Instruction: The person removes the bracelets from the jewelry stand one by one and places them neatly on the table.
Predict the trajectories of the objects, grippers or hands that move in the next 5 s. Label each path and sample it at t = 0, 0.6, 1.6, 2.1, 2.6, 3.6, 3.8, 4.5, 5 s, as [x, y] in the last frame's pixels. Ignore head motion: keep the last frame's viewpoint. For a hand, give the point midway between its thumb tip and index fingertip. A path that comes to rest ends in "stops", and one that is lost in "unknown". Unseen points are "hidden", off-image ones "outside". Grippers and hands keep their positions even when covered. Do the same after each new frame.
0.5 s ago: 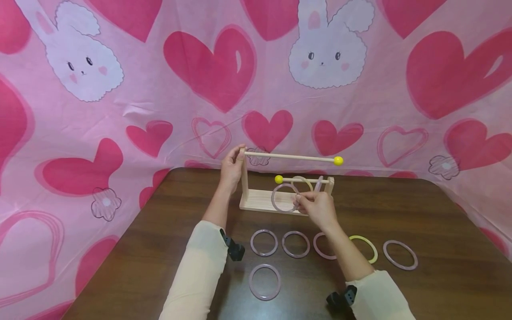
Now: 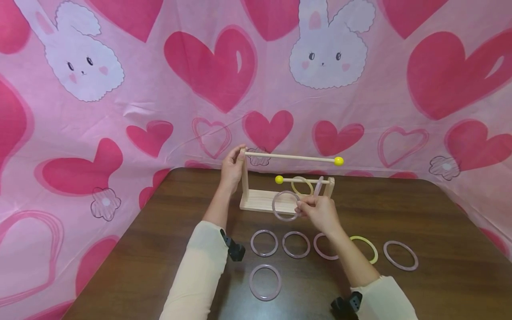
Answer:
translucent purple bracelet: [286, 205] [286, 214] [287, 233] [289, 242] [291, 247] [299, 263] [301, 268] [304, 278] [306, 283]
right hand: [298, 204] [298, 213] [297, 228] [298, 235] [299, 240] [307, 256] [308, 259] [309, 267] [311, 272]

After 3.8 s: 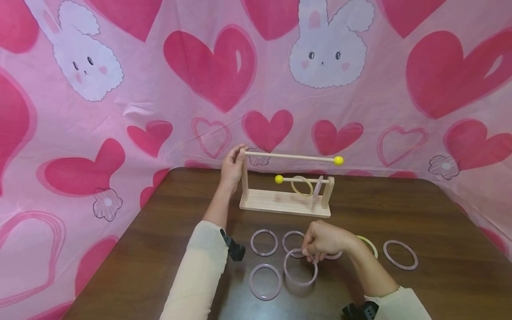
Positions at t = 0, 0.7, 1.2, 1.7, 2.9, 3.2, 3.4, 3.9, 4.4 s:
translucent purple bracelet: [301, 268] [304, 277] [306, 282] stops
right hand: [308, 258] [309, 266] [311, 271] [309, 272] [312, 266] [313, 263] [313, 263] [306, 244] [308, 215]

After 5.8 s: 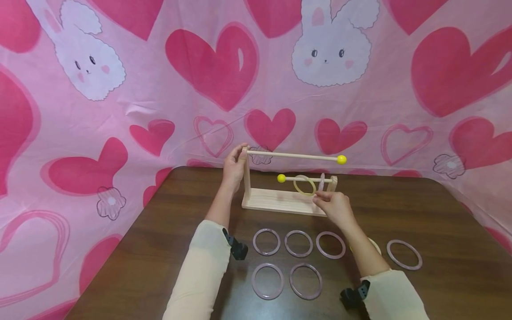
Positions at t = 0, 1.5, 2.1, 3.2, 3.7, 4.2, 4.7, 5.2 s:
pale yellow bracelet: [305, 185] [304, 184] [303, 185] [302, 183] [300, 182] [298, 182] [296, 183] [292, 183]
right hand: [317, 196] [313, 190] [311, 191] [310, 189] [308, 188] [306, 188] [302, 188] [298, 188]

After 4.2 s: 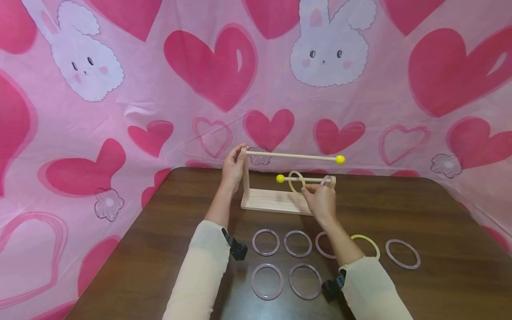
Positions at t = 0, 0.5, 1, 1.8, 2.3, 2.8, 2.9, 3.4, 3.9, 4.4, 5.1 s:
pale yellow bracelet: [297, 182] [294, 183] [291, 183] [287, 182] [285, 182] [282, 183] [282, 184] [283, 185] [286, 186] [288, 187] [293, 189]
right hand: [305, 188] [301, 188] [297, 188] [294, 189] [293, 188] [291, 188] [291, 188] [293, 189] [296, 189] [299, 191] [304, 193]

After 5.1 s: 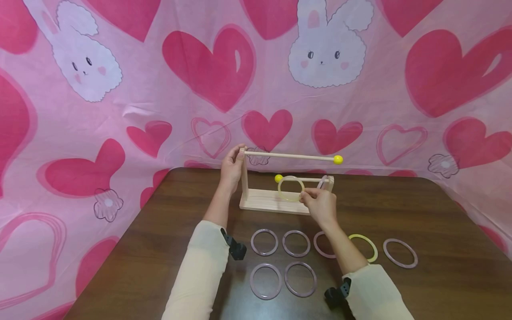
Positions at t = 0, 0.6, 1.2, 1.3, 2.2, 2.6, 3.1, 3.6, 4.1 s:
pale yellow bracelet: [291, 189] [294, 192] [296, 195] [297, 196] [298, 213] [300, 218] [304, 223] [307, 231] [312, 240]
right hand: [303, 193] [306, 195] [310, 198] [310, 199] [312, 214] [313, 218] [316, 223] [319, 229] [324, 237]

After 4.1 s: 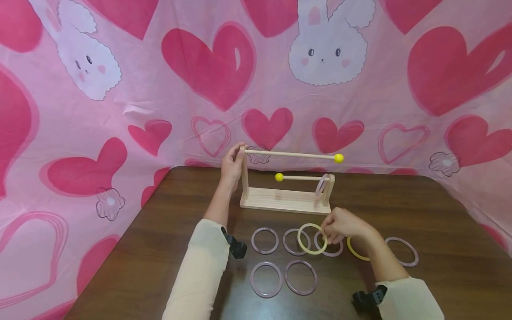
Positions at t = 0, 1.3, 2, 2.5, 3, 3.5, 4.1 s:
pale yellow bracelet: [312, 239] [332, 261] [341, 275] [340, 278] stops
right hand: [324, 235] [343, 255] [351, 267] stops

